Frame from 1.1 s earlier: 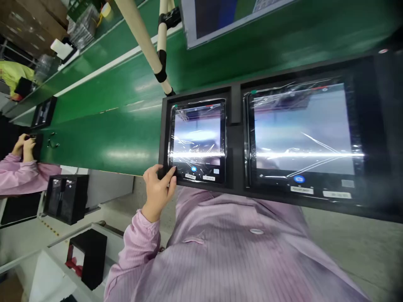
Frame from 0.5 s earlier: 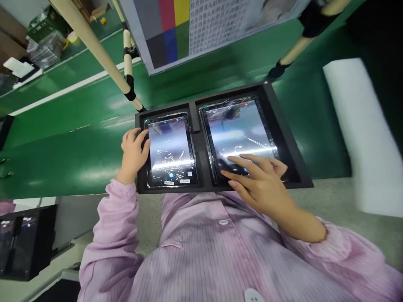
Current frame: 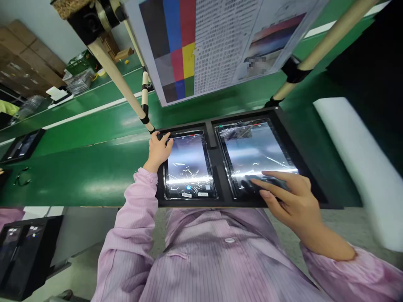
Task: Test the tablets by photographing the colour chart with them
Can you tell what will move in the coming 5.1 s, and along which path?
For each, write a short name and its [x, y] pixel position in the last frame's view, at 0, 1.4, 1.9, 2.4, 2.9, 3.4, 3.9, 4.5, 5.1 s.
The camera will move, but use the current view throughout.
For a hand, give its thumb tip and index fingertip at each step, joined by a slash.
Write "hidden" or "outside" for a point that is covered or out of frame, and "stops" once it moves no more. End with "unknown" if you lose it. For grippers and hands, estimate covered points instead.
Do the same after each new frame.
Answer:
black tablet with protective film: [187, 164] [180, 187] [181, 171] [227, 146] [234, 142] [237, 142] [235, 141] [218, 190] [245, 212]
left hand: [169, 140]/[168, 134] [154, 150]/[150, 141] [197, 208]/[164, 169] [211, 184]/[169, 158] [211, 178]/[164, 161] [214, 178]/[164, 160] [217, 180]/[163, 159] [152, 182]/[149, 162] [159, 179]/[156, 163]

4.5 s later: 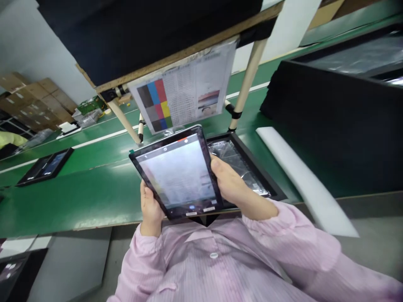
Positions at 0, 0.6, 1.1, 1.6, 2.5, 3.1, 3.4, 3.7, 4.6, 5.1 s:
black tablet with protective film: [178, 174] [183, 179] [173, 175] [194, 199] stops
black tablet with protective film: [238, 164] [238, 164] [238, 164] [238, 164] [260, 160] [256, 156] [194, 151] [183, 149] stops
left hand: [144, 185]/[143, 173] [150, 184]/[149, 174] [153, 168]/[155, 165] [188, 158]/[190, 153] [226, 160]/[216, 142] [234, 206]/[201, 170] [193, 187]/[154, 169] [188, 186]/[147, 172] stops
right hand: [211, 158]/[193, 151] [212, 166]/[210, 139] unknown

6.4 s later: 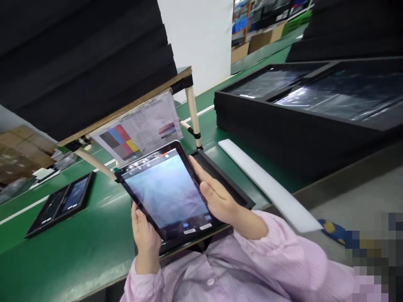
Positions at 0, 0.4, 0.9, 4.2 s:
black tablet with protective film: [169, 195] [186, 192] [201, 183] [168, 190]
black two-slot foam tray: [62, 204] [62, 204] [62, 204] [63, 249]
black tablet with protective film: [49, 211] [49, 211] [49, 211] [41, 254]
black tablet with protective film: [75, 195] [75, 195] [75, 195] [79, 248]
left hand: [136, 208]/[135, 201] [154, 197]/[149, 190] [183, 187]/[179, 183] outside
right hand: [199, 182]/[189, 157] [210, 172]/[202, 145] [213, 153]/[205, 151] unknown

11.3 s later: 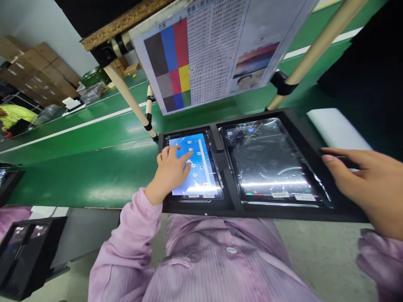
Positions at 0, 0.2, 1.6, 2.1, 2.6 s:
black two-slot foam tray: [224, 166] [223, 163] [214, 168] [214, 168] [218, 167]
black tablet with protective film: [271, 164] [271, 162] [259, 164] stops
left hand: [187, 162]/[191, 153] [190, 147]/[194, 140] unknown
right hand: [326, 163]/[323, 152] [328, 164]/[324, 154] [311, 157]/[314, 156] [313, 156]/[317, 158] [312, 157]/[316, 160]

